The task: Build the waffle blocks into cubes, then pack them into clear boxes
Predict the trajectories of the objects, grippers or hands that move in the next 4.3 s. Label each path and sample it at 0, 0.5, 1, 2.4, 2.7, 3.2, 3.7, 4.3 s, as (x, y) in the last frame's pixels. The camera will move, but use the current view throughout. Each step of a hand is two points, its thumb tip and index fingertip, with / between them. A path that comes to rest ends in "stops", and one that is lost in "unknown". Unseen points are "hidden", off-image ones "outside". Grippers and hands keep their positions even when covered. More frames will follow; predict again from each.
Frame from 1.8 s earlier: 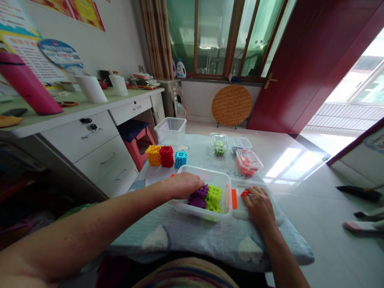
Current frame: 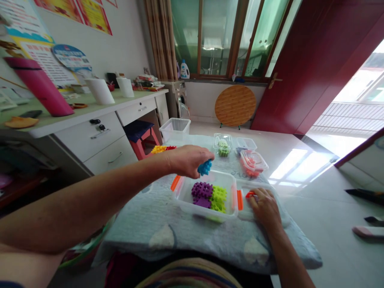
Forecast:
blue waffle block stack: (205, 167) (194, 197) (191, 199) stops
blue waffle block stack: (185, 159) (185, 159) (185, 159) hidden (188, 162) (196, 150) (198, 186) hidden
left hand: (196, 173)/(208, 164) (188, 198)/(198, 192) (185, 206)/(199, 194) (182, 166)/(193, 157) (183, 165)/(191, 160) (188, 154)/(194, 150) (192, 189)/(200, 181) (196, 186)/(199, 185)

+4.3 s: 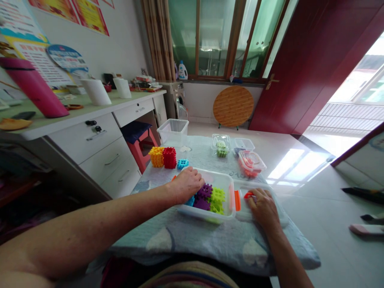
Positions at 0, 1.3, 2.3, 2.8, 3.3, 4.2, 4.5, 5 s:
clear lid with orange handle: (259, 203) (283, 198) (203, 191) stops
left hand: (195, 188)/(197, 186) (178, 180)/(177, 176) (173, 182)/(177, 178) (175, 187)/(177, 181) (182, 193)/(179, 179) (184, 196)/(180, 178) (174, 191)/(175, 179) (183, 180)/(185, 183)
right hand: (249, 196)/(248, 197) (288, 193)/(281, 189) (201, 183)/(199, 187) (232, 188)/(239, 174) (235, 202)/(241, 186) (226, 203)/(233, 183) (230, 199)/(234, 181) (208, 184)/(208, 192)

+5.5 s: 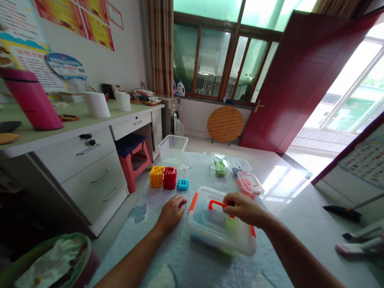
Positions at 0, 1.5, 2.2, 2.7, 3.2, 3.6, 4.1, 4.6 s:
clear box with orange latches: (221, 229) (199, 164) stops
clear lid with orange handle: (221, 217) (199, 154) stops
large clear box with label: (173, 149) (173, 149) (173, 149) (173, 148) (173, 140) (203, 155) (216, 201) (217, 200)
left hand: (183, 207)/(188, 206) (182, 206)/(185, 207) (181, 206)/(185, 207) (181, 206)/(185, 207) (181, 208)/(185, 208) (185, 204)/(183, 190) (188, 213)/(178, 187) (191, 213)/(192, 197)
right hand: (225, 210)/(228, 214) (197, 149)/(198, 151) (184, 153)/(183, 149) (175, 154)/(176, 152) (181, 145)/(180, 143) (225, 181)/(221, 175) (211, 240)/(211, 226) (248, 201)/(245, 198)

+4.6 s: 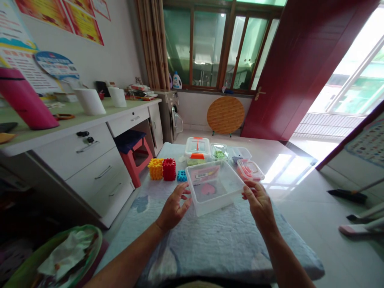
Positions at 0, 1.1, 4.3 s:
large clear box with label: (215, 186) (217, 195) (217, 195)
left hand: (190, 200)/(191, 185) (192, 181)/(195, 177) unknown
right hand: (246, 186)/(243, 183) (243, 198)/(242, 196) (244, 199)/(241, 197)

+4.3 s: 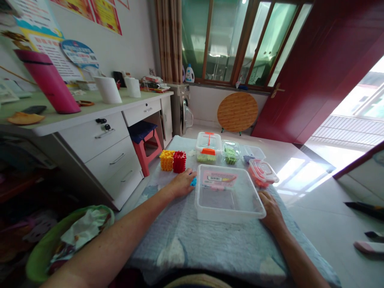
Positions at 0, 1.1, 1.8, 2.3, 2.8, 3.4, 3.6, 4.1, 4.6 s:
blue waffle block stack: hidden (191, 182) (188, 184) (190, 184) (183, 183) (183, 184) (179, 183) (230, 187) (230, 198)

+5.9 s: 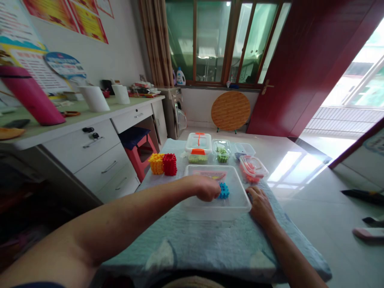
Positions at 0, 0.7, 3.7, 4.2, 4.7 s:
red waffle block stack: (169, 159) (170, 160) hidden hidden (226, 202)
left hand: (207, 194)/(213, 198) (167, 171)/(177, 152) unknown

